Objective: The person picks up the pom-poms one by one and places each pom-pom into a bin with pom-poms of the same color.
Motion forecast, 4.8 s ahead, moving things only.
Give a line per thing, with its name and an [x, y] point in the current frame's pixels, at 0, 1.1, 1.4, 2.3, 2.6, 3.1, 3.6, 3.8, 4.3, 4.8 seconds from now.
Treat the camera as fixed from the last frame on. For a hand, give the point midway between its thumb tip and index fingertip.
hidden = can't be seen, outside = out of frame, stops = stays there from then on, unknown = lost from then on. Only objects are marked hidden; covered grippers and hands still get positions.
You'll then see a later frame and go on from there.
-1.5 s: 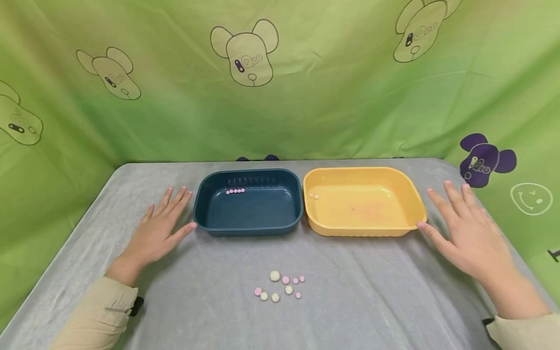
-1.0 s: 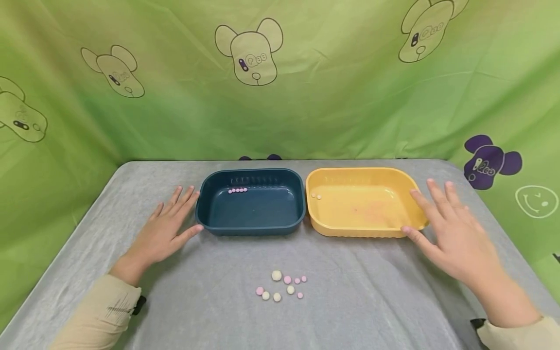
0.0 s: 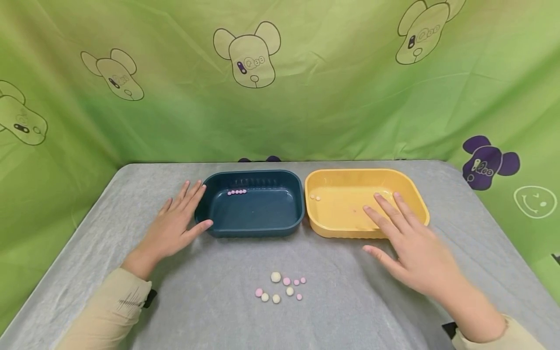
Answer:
right hand: [377, 227] [339, 244] [330, 247] [317, 261] [315, 266] [317, 276] [317, 283] [317, 284] [318, 290] [318, 292]

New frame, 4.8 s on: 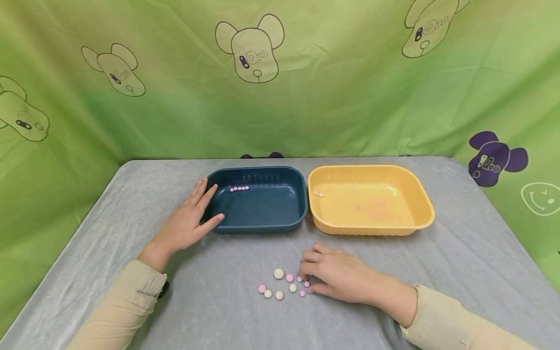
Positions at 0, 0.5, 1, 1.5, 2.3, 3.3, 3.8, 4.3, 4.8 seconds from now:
small pink pom-pom: [306, 284] [308, 283] [311, 280] [314, 278] [313, 275] [312, 266] [306, 262] [297, 255] [294, 246]
right hand: [321, 289] [321, 287] [324, 285] [329, 282] [328, 279] [326, 270] [321, 266] [313, 260] [308, 251]

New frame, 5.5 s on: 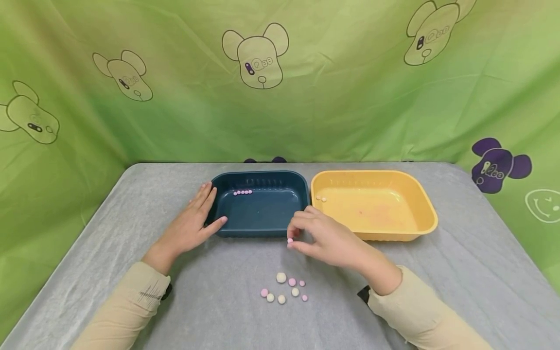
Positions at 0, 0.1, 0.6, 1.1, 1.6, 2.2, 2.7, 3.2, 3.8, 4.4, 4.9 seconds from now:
small pink pom-pom: [291, 240] [289, 239] [285, 232] [283, 223] [278, 213] [278, 209] hidden hidden hidden [296, 219] [296, 219]
right hand: [305, 245] [304, 242] [300, 235] [297, 226] [292, 216] [292, 213] [293, 212] [294, 212] [300, 217] [304, 225] [309, 237]

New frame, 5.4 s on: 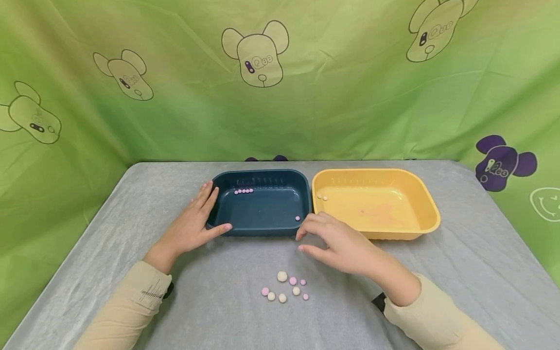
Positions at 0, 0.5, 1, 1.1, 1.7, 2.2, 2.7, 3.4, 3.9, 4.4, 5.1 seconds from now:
right hand: [313, 246] [318, 256] [318, 264] [318, 265] [318, 269] [316, 275] [316, 281] [316, 285] [317, 286] stops

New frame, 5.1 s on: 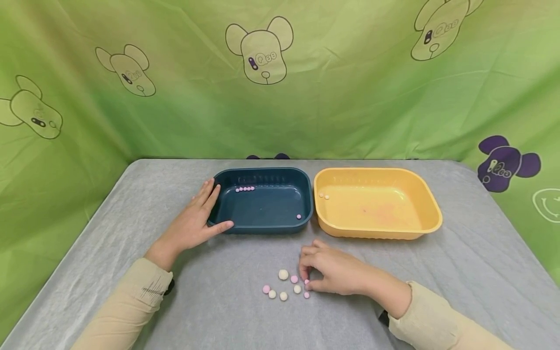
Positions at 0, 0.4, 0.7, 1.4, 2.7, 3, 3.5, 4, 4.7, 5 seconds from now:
small pink pom-pom: [306, 282] [308, 278] [307, 278] [304, 277] [304, 267] [304, 264] [303, 257] [303, 248] [300, 236] [299, 231]
right hand: [321, 286] [321, 283] [322, 282] [319, 281] [319, 269] [319, 266] [318, 259] [319, 251] [315, 240] [314, 233]

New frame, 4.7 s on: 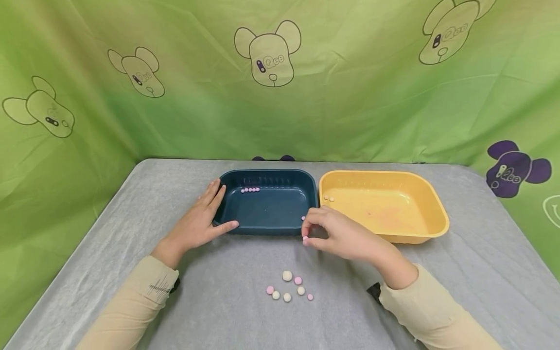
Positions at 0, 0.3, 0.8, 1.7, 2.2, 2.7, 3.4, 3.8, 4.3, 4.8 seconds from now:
small pink pom-pom: [305, 238] [304, 233] [302, 225] [301, 211] [295, 222] stops
right hand: [320, 242] [319, 235] [315, 229] [314, 215] [314, 209] [317, 211] [320, 216] [323, 219] [322, 227] [323, 237]

